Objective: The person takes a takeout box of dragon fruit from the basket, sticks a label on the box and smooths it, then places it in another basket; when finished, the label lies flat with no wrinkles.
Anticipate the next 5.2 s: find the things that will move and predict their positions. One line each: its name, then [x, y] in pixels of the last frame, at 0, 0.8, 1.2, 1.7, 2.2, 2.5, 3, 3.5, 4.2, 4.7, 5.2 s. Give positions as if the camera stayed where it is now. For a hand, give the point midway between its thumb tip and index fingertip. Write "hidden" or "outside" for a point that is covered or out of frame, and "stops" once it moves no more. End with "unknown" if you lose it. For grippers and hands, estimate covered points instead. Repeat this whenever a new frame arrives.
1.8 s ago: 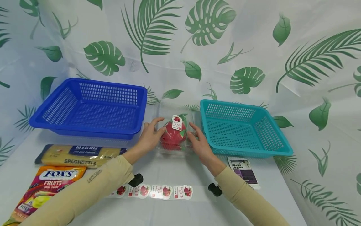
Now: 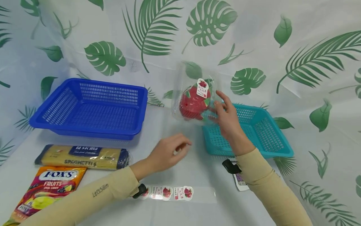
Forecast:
clear takeout box of dragon fruit: [195, 97] [189, 93] [215, 97] [240, 113] [238, 126] [237, 127] [234, 129] stops
left hand: [195, 142] [218, 132] [217, 130] stops
right hand: [221, 96] [219, 89] [244, 93] [266, 106] [260, 117] [258, 120] [255, 126] [255, 128] [256, 130] stops

